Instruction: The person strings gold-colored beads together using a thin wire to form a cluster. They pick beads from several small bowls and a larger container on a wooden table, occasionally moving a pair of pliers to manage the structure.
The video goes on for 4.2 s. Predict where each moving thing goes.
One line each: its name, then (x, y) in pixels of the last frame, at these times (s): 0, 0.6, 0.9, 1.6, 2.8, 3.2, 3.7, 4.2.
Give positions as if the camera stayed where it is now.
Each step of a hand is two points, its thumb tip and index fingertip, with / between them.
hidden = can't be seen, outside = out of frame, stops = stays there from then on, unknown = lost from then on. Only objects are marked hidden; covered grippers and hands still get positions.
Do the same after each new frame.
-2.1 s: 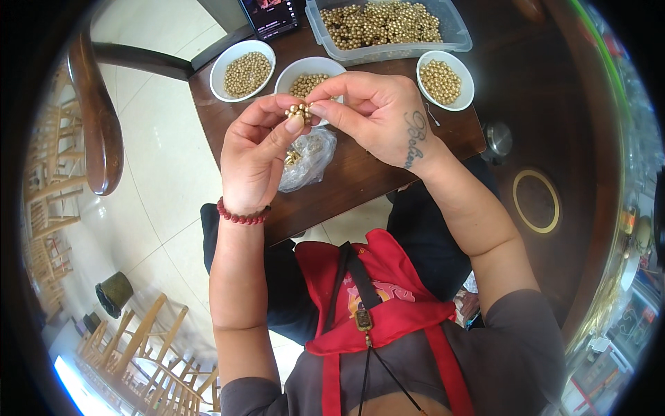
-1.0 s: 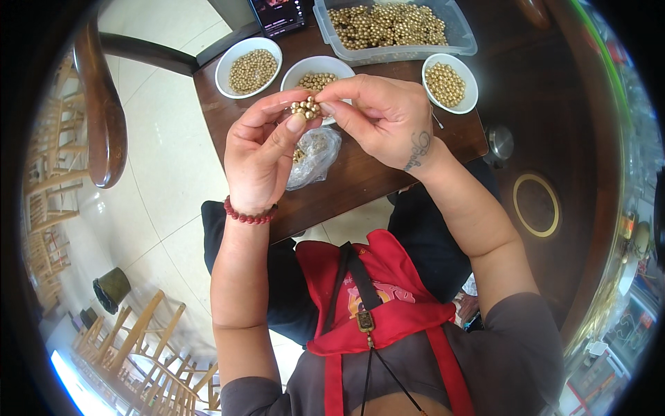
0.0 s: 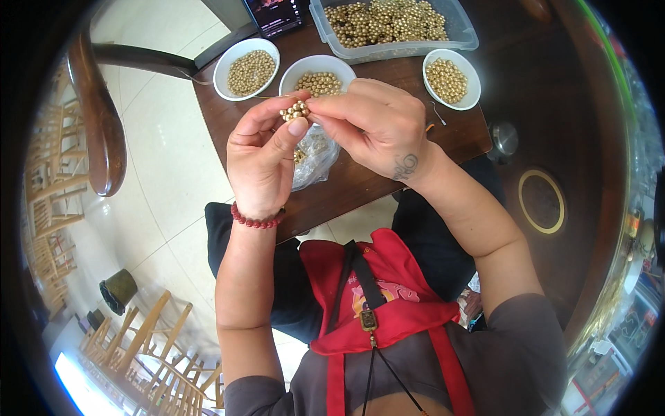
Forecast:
left hand: (294, 124)/(288, 95) (294, 124)/(292, 94) (296, 122)/(290, 92) (303, 128)/(300, 103) (293, 123)/(293, 101) (287, 117)/(290, 97) (287, 119)/(283, 105) (286, 123)/(274, 115)
right hand: (323, 112)/(316, 106) (324, 111)/(318, 104) (325, 115)/(322, 105) (327, 117)/(320, 108) (331, 108)/(333, 104) (325, 120)/(322, 113) (324, 120)/(320, 112) (321, 129)/(318, 117)

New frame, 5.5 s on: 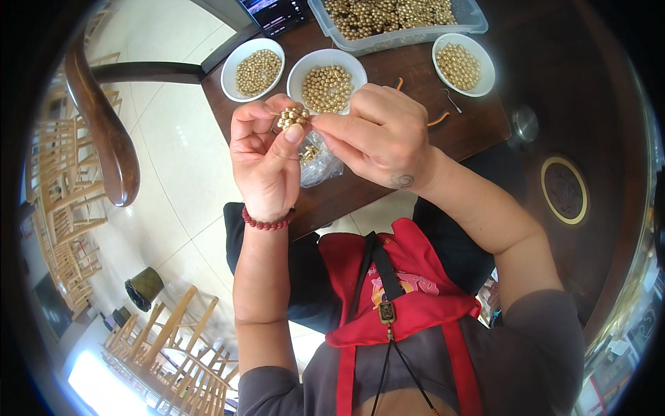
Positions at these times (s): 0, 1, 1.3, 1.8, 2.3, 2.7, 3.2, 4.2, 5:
gold bead cluster on thin wire: (293, 118) (303, 137) (301, 135) (300, 130) (301, 134) (309, 141) (315, 138) (323, 133) (304, 125)
left hand: (294, 132)/(268, 111) (315, 152)/(261, 110) (313, 151)/(262, 115) (310, 146)/(262, 117) (317, 148)/(280, 131) (322, 155)/(302, 138) (321, 153)/(304, 126) (326, 148)/(306, 122) (298, 139)/(278, 106)
right hand: (333, 131)/(323, 121) (336, 143)/(330, 137) (336, 142)/(329, 136) (337, 142)/(326, 134) (338, 142)/(327, 137) (347, 158)/(345, 151) (339, 132)/(334, 126) (343, 123)/(341, 119) (344, 98)/(343, 95)

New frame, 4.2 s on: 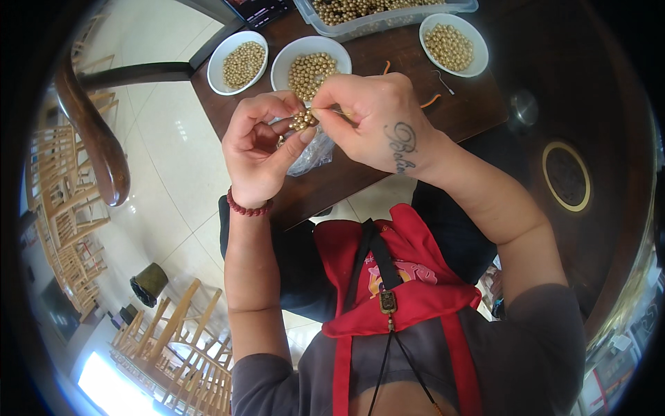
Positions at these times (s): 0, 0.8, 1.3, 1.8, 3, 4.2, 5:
gold bead cluster on thin wire: (302, 121) (282, 114) (287, 114) (301, 108) (310, 117) (298, 110) (321, 116)
left hand: (307, 136)/(285, 111) (277, 128)/(256, 97) (279, 126)/(266, 97) (298, 125)/(294, 97) (308, 132)/(298, 111) (305, 116)/(297, 97) (319, 131)/(313, 108)
right hand: (321, 109)/(318, 105) (321, 83)/(320, 81) (325, 87)/(321, 86) (324, 84)/(322, 84) (324, 82)/(317, 77) (325, 114)/(316, 111) (333, 94)/(329, 85)

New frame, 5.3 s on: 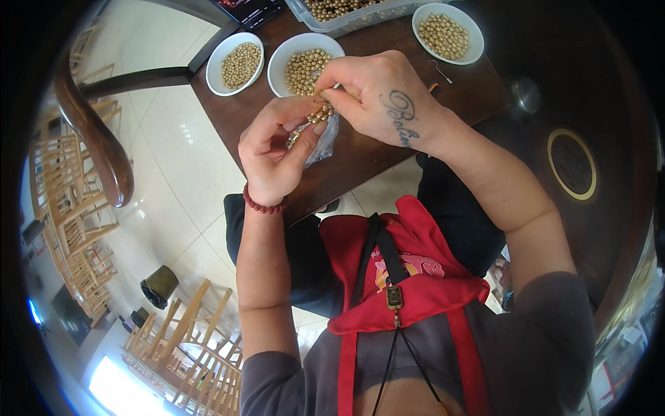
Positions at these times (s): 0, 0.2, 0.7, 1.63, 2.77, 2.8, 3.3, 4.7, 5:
gold bead cluster on thin wire: (320, 112) (321, 114) (300, 103) (300, 99) (309, 110) (309, 110) (308, 99) (291, 100) (297, 104)
left hand: (316, 127)/(312, 106) (319, 127)/(319, 105) (300, 116)/(294, 96) (305, 112)/(288, 90) (312, 121)/(307, 103) (313, 122)/(307, 103) (296, 115)/(298, 91) (283, 112)/(277, 97) (296, 116)/(286, 103)
right hand: (329, 91)/(324, 85) (329, 90)/(325, 86) (329, 86)/(321, 80) (325, 109)/(329, 107) (331, 102)/(332, 96) (330, 101)/(330, 95) (325, 89)/(319, 80) (333, 117)/(320, 114) (337, 113)/(324, 111)

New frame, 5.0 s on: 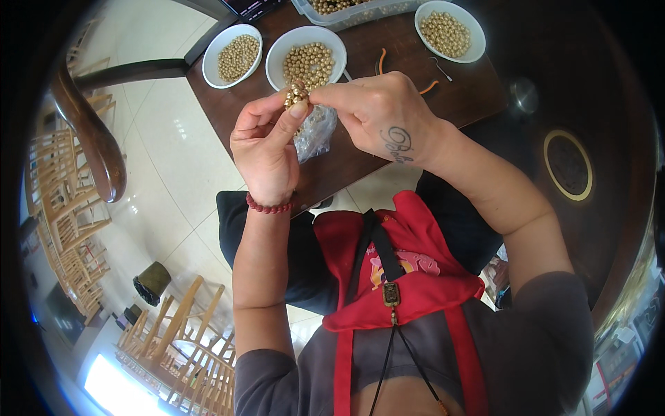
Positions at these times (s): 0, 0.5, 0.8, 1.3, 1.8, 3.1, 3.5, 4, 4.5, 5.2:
gold bead cluster on thin wire: (296, 96) (287, 97) (287, 101) (285, 100) (301, 109) (296, 105) (284, 101) (280, 100) (287, 111) (282, 107)
left hand: (295, 109)/(285, 95) (286, 111)/(275, 94) (272, 111)/(275, 94) (275, 110)/(274, 97) (302, 119)/(296, 110) (302, 112)/(297, 94) (278, 108)/(272, 90) (289, 111)/(274, 95) (289, 118)/(280, 103) (265, 114)/(265, 94)
right hand: (337, 107)/(324, 104) (342, 107)/(322, 104) (335, 99)/(314, 92) (335, 111)/(307, 100) (345, 105)/(319, 105) (318, 104)/(313, 100) (331, 107)/(321, 109) (328, 108)/(312, 106) (324, 124)/(312, 124) (329, 114)/(301, 91)

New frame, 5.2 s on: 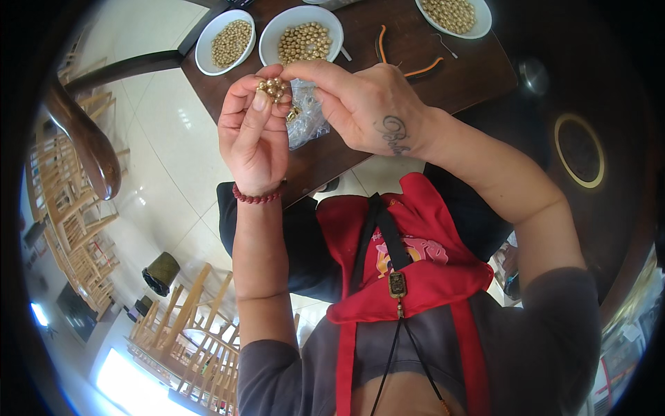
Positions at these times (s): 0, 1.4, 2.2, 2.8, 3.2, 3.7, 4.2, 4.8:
gold bead cluster on thin wire: (273, 88) (309, 123) (307, 124) (298, 119) (296, 128) (300, 130) (282, 123) (283, 122)
left hand: (256, 97)/(256, 77) (316, 135)/(305, 113) (308, 137)/(298, 119) (300, 130)/(284, 112) (306, 142)/(284, 123) (315, 140)/(290, 124) (284, 130)/(271, 117) (281, 129)/(271, 116)
right hand: (324, 94)/(292, 70) (348, 130)/(323, 114) (350, 128)/(336, 121) (347, 135)/(325, 112) (349, 129)/(322, 122) (350, 127)/(326, 128) (351, 116)/(340, 117) (343, 114)/(333, 105)

